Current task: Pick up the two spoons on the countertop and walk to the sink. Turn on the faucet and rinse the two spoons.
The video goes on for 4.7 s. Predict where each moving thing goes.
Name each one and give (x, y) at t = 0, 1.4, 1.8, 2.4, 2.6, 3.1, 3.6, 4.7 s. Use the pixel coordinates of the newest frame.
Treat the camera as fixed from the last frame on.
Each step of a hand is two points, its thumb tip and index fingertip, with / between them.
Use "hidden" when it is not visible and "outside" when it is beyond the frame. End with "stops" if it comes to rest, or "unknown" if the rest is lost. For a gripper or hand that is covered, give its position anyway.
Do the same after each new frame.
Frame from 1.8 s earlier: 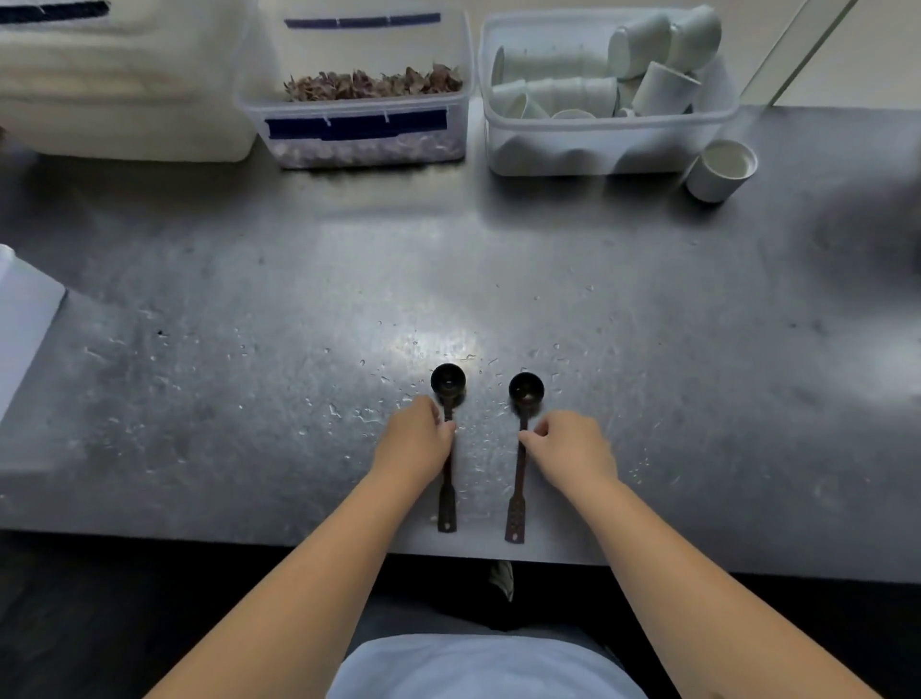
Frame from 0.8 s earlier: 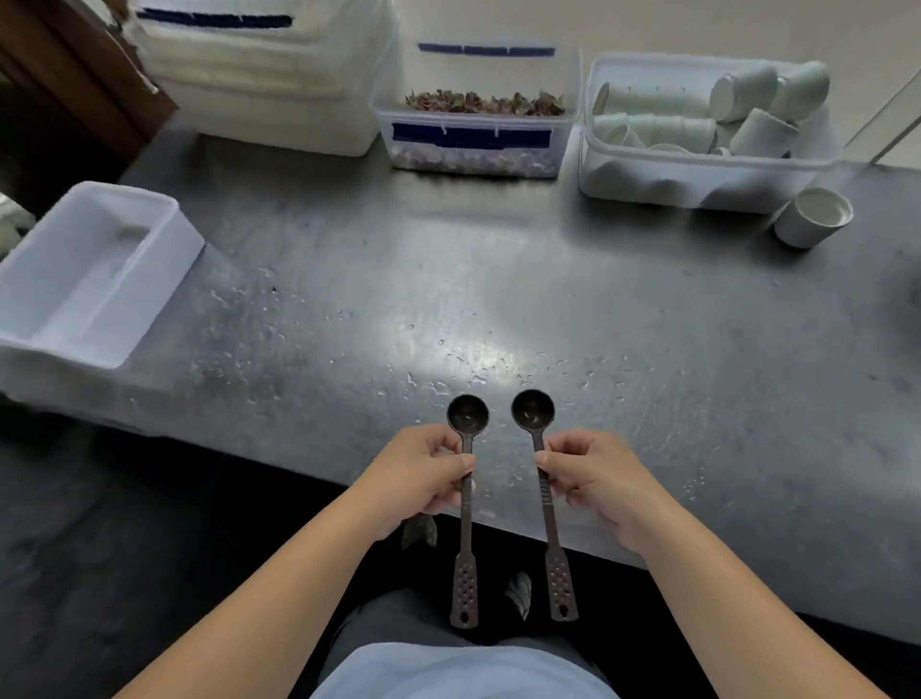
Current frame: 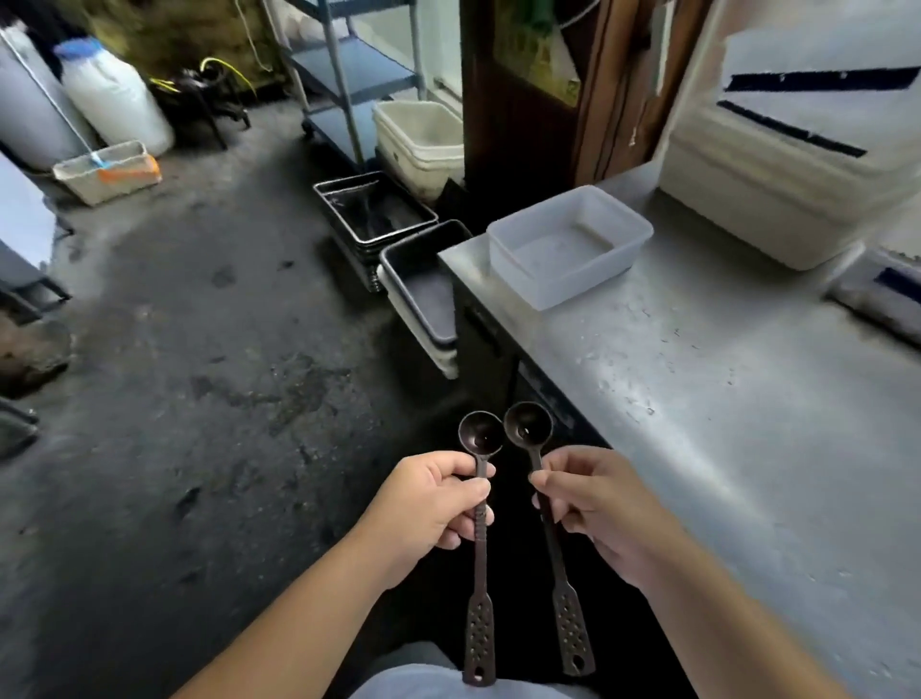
dark long-handled measuring spoon: (481, 545) outside outside outside outside outside outside outside
dark long-handled measuring spoon: (550, 536) outside outside outside outside outside outside outside
left hand: (483, 484)/(499, 477) outside outside outside outside outside outside outside
right hand: (531, 478)/(547, 498) outside outside outside outside outside outside outside

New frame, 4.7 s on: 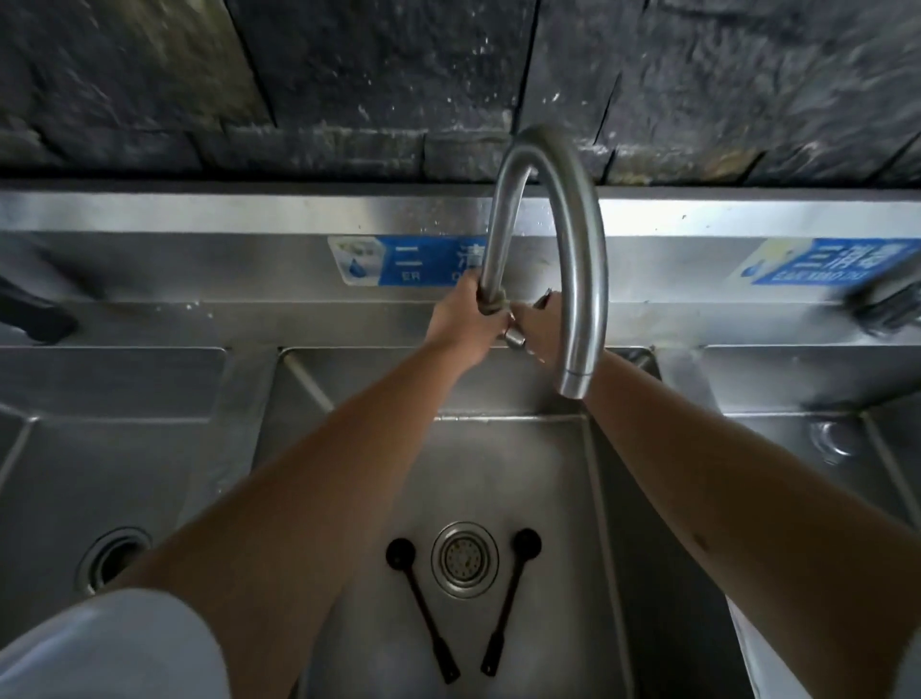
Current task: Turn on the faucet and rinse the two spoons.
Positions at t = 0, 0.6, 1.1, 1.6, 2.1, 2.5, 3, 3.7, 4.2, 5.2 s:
dark long-handled measuring spoon: (509, 600) (509, 600) (509, 600) (509, 600) (509, 600) (514, 608) (524, 670) outside outside (585, 641)
left hand: (513, 311)/(500, 289) (507, 316)/(496, 285) (507, 316)/(488, 299) (496, 504)/(514, 510) (514, 608)/(529, 600) (510, 629)/(526, 617) (511, 579)/(503, 565) (529, 572)/(525, 576) (541, 570)/(536, 537) (541, 529)/(557, 519)

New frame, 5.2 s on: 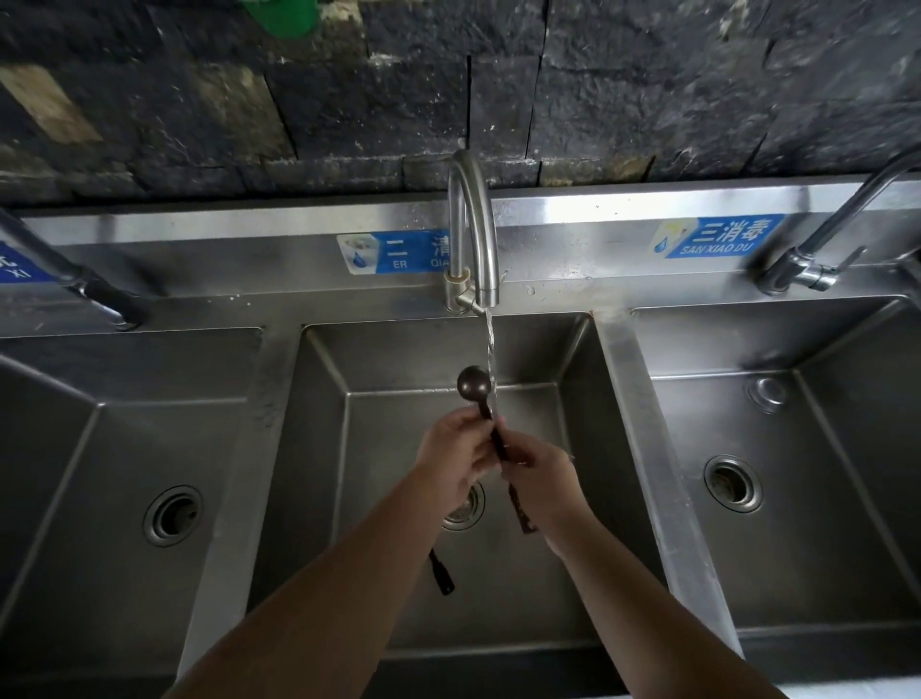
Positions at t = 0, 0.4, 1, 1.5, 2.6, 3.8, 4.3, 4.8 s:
dark long-handled measuring spoon: (499, 448) (481, 376) (488, 418) (520, 514) (539, 514) (766, 498) (746, 524) (708, 533)
left hand: (494, 427)/(504, 418) (474, 360)/(478, 345) (489, 411)/(488, 386) (496, 465)/(500, 448) (534, 506)/(546, 494) (748, 491)/(758, 481) (732, 520)/(739, 513) (707, 528)/(704, 523)
right hand: (503, 455)/(484, 436) (498, 433)/(482, 416) (506, 468)/(488, 453) (538, 558)/(523, 543) (548, 545)/(528, 537) (765, 511)/(758, 504) (752, 533)/(756, 534) (713, 534)/(716, 544)

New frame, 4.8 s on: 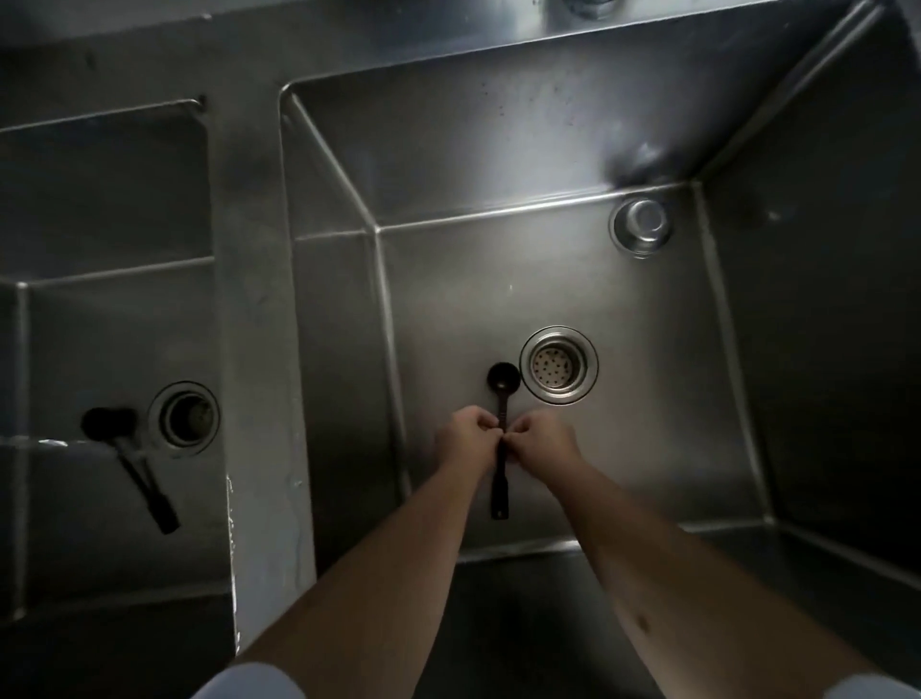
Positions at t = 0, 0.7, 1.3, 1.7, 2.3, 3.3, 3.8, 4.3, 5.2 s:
dark long-handled measuring spoon: (137, 470) (137, 470) (137, 470) (137, 470) (137, 481) (105, 529) (103, 517) (45, 476) outside
dark long-handled measuring spoon: (501, 440) (476, 425) stops
left hand: (499, 434)/(499, 426) (435, 431)/(437, 373) outside/(13, 471) (84, 494)/(89, 481) (138, 461)/(132, 470) (116, 436)/(117, 440) (70, 441)/(95, 423) (38, 430)/(40, 430) outside
right hand: (505, 442)/(506, 454) (450, 422)/(483, 378) outside/(14, 414) (94, 469)/(130, 426) (123, 486)/(110, 492) (40, 515)/(24, 519) (65, 508)/(43, 500) (12, 455)/outside outside

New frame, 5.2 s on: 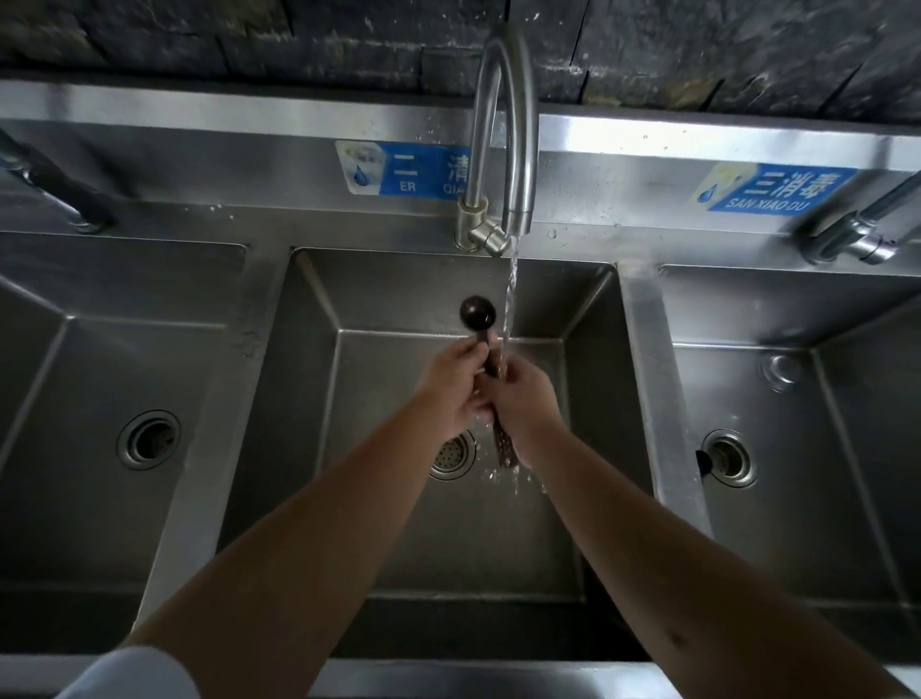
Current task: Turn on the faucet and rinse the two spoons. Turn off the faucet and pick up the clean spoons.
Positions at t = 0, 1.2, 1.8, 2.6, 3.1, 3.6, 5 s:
dark long-handled measuring spoon: (492, 383) (498, 343) (507, 417) (552, 534) (737, 493) (717, 504) (742, 507)
left hand: (487, 349)/(503, 347) (490, 323)/(507, 328) (500, 390)/(520, 396) (539, 506)/(552, 514) (721, 465)/(732, 469) (711, 488)/(707, 484) (745, 428)/(700, 379)
right hand: (477, 382)/(474, 380) (490, 334)/(471, 334) (501, 409)/(485, 398) (544, 522)/(524, 528) (717, 483)/(717, 483) (720, 498)/(716, 503) (724, 446)/(722, 388)

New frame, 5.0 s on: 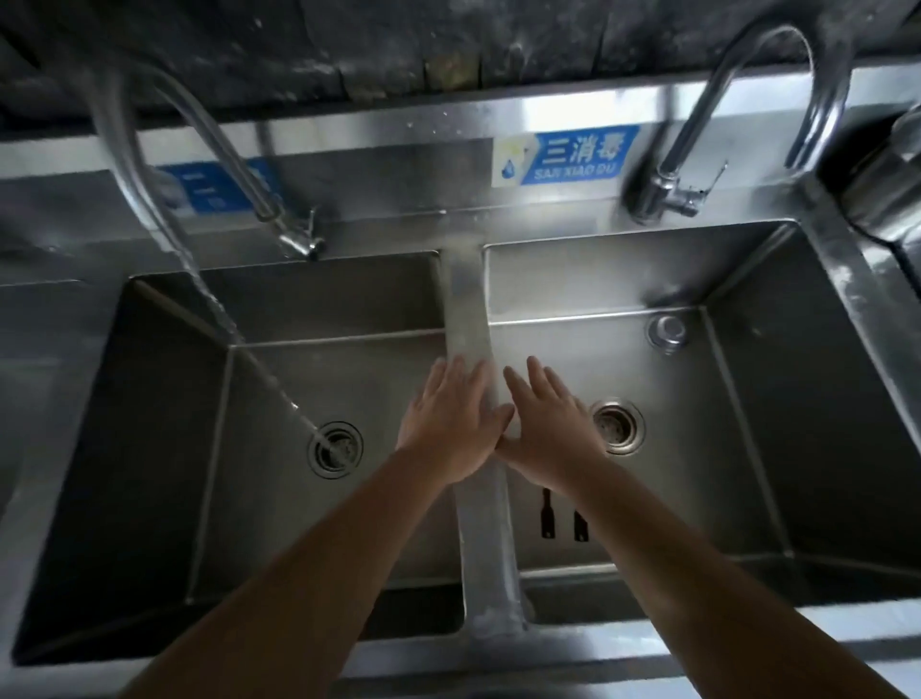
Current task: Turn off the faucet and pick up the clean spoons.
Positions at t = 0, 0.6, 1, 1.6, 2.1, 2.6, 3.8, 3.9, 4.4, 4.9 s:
left hand: (505, 399)/(481, 355) (272, 422)/(264, 362) (233, 308)/(236, 271) (264, 266)/(267, 201) (264, 277)/(270, 203) (267, 338)/(260, 274) (502, 519)/(483, 435) (549, 519)/(529, 438) (605, 483)/(588, 432) (569, 471)/(543, 442)
right hand: (488, 419)/(508, 361) (266, 423)/(291, 376) (225, 353)/(253, 343) (257, 260)/(302, 207) (294, 271)/(280, 218) (267, 334)/(272, 271) (485, 526)/(523, 455) (535, 521)/(563, 453) (599, 487)/(613, 439) (578, 474)/(590, 467)

